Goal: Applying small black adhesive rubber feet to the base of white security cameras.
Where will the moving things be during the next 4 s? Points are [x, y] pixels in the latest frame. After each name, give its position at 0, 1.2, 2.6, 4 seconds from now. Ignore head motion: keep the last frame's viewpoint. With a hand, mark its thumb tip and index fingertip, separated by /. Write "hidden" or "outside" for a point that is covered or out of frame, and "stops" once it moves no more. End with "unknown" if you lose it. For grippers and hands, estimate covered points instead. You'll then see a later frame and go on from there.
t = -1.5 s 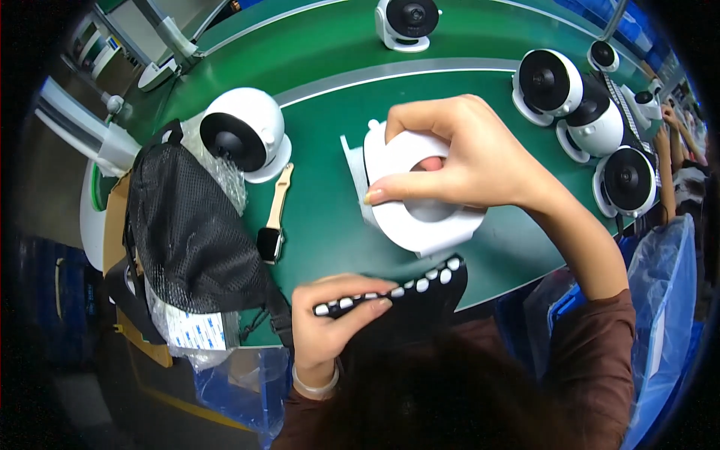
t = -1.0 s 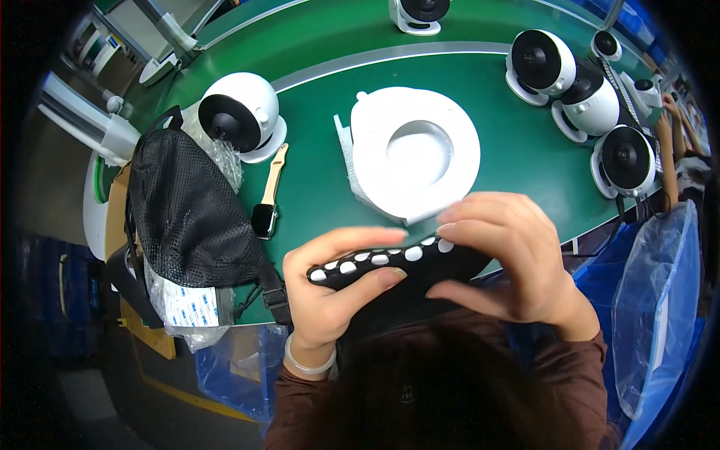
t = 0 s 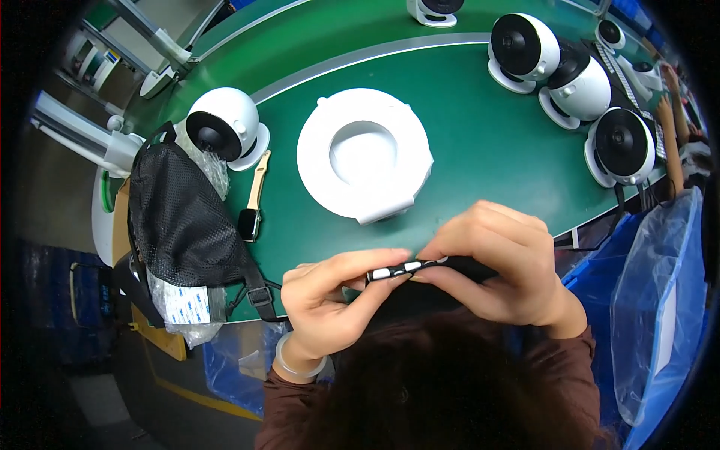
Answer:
black sheet of adhesive rubber feet: [433, 281] [395, 268] [378, 287] [414, 261]
small black rubber foot: hidden [388, 217] [348, 200] [348, 200]
left hand: [393, 268]/[387, 244] [355, 245]/[354, 234] [347, 271]/[349, 261] [381, 242]/[382, 230]
right hand: [431, 276]/[436, 248] [408, 227]/[408, 220] [403, 279]/[394, 252] [433, 168]/[441, 171]

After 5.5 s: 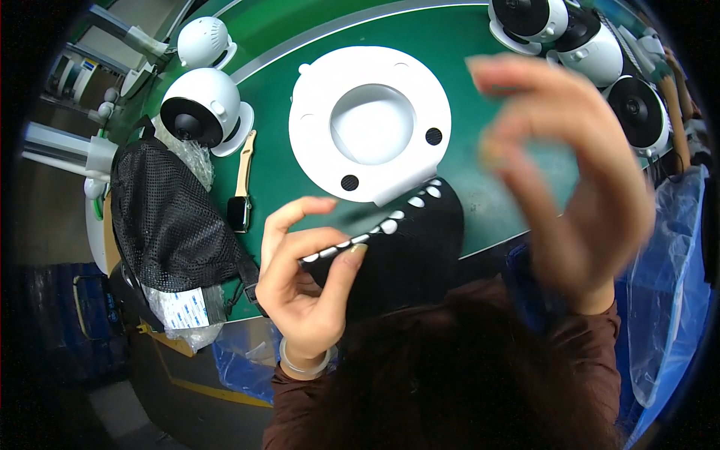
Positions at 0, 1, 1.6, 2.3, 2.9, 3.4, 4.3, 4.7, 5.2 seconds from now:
white security camera: [370, 124] [360, 127] [358, 129] [354, 137] [352, 132] [353, 133] [353, 133] [355, 133] [361, 131]
black sheet of adhesive rubber feet: [399, 250] [404, 240] [404, 279] [404, 242] [403, 272] [383, 286] [360, 259] [393, 247] [386, 246]
small black rubber foot: [350, 182] [350, 182] [350, 182] [339, 201] [338, 193] [338, 193] [338, 193] [363, 192] [370, 190]
small black rubber foot: [433, 136] [433, 136] [433, 136] [419, 160] [417, 146] [417, 146] [417, 146] [425, 145] [435, 144]
small black rubber foot: hidden [400, 76] [390, 77] [383, 81] [378, 85] [380, 84] [380, 84] [403, 84] [406, 84]
small black rubber foot: hidden hidden hidden hidden hidden hidden [409, 295] [318, 133] [322, 136]
left hand: [342, 250]/[331, 240] [374, 231]/[365, 220] [357, 293]/[345, 284] [365, 238]/[355, 222] [349, 289]/[338, 281] [352, 286]/[324, 276] [349, 250]/[310, 246] [365, 226]/[353, 213] [369, 221]/[356, 205]
right hand: [467, 171]/[482, 158] [404, 66]/[433, 66] [437, 72]/[417, 62] [381, 85]/[383, 102] [386, 90]/[393, 100] [431, 279]/[423, 229] [437, 269]/[434, 272] [338, 115]/[349, 102] [339, 121]/[348, 112]

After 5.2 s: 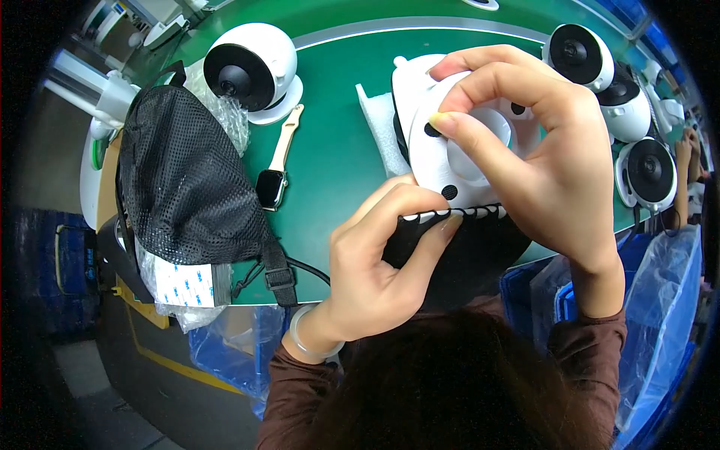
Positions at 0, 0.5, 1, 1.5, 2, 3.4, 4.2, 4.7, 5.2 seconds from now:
white security camera: [461, 135] [471, 137] [457, 150] [436, 51] outside outside stops
white security camera: hidden hidden hidden hidden hidden [192, 45] outside [470, 98] [459, 117]
black sheet of adhesive rubber feet: [461, 250] [471, 253] [448, 244] [390, 257] [378, 275] [419, 294] [418, 285] [406, 257] [439, 281]
small black rubber foot: [449, 192] [453, 194] [420, 105] [385, 37] hidden hidden hidden hidden hidden
small black rubber foot: [518, 167] [528, 169] [494, 91] [456, 33] hidden hidden hidden hidden hidden
left hand: [444, 223]/[444, 204] [448, 226]/[444, 211] [414, 218]/[403, 202] [329, 219]/[313, 209] [333, 243]/[330, 236] [388, 289]/[389, 280] [387, 279]/[388, 262] [367, 245]/[361, 228] [392, 264]/[390, 247]
right hand: [457, 120]/[466, 115] [461, 98]/[448, 56] [423, 148]/[424, 115] outside outside [254, 59]/[236, 55] outside [481, 62]/[489, 86] [516, 194]/[535, 125]

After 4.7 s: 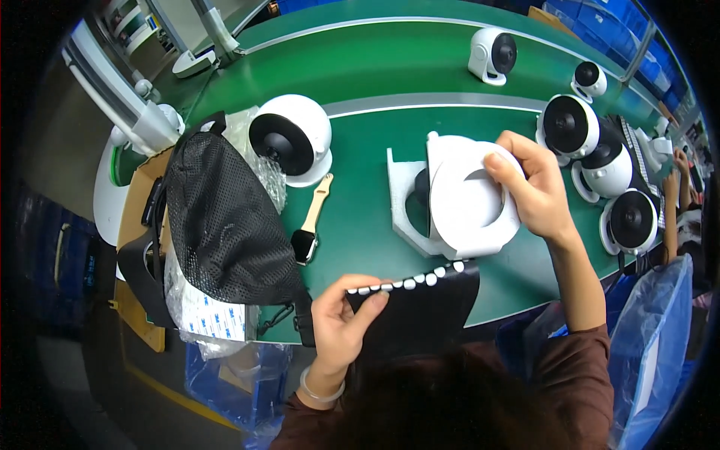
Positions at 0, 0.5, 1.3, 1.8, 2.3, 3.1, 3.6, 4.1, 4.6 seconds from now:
white security camera: [470, 195] [462, 204] stops
black sheet of adhesive rubber feet: [416, 306] [442, 324] [457, 333] [450, 307] [462, 290] [443, 309] [455, 329] [457, 333] [451, 326]
small black rubber foot: hidden hidden hidden [520, 231] [496, 232] stops
left hand: [385, 295]/[382, 282] [406, 311]/[405, 298] [432, 330]/[440, 315] [422, 303]/[431, 286] [439, 286]/[444, 268] [421, 313]/[427, 293] [430, 329]/[437, 310] [423, 332]/[441, 314] [414, 320]/[427, 303]
right hand: [481, 157]/[486, 172] [501, 259]/[517, 207] [504, 309]/[511, 298] [528, 232]/[527, 225] [505, 228]/[505, 223] [530, 241]/[527, 206] [503, 317]/[511, 304] [514, 315]/[516, 304] [510, 307]/[516, 304]

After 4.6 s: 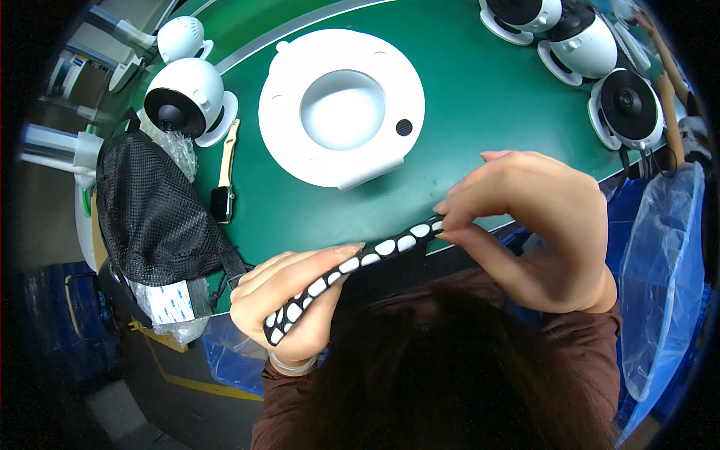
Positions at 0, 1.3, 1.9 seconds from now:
black sheet of adhesive rubber feet: [374, 270] [386, 226] [383, 228]
left hand: [336, 266]/[338, 242] [362, 223]/[362, 195] [362, 217]/[362, 190]
right hand: [463, 233]/[466, 228] [404, 68]/[410, 63] [403, 56]/[410, 43]

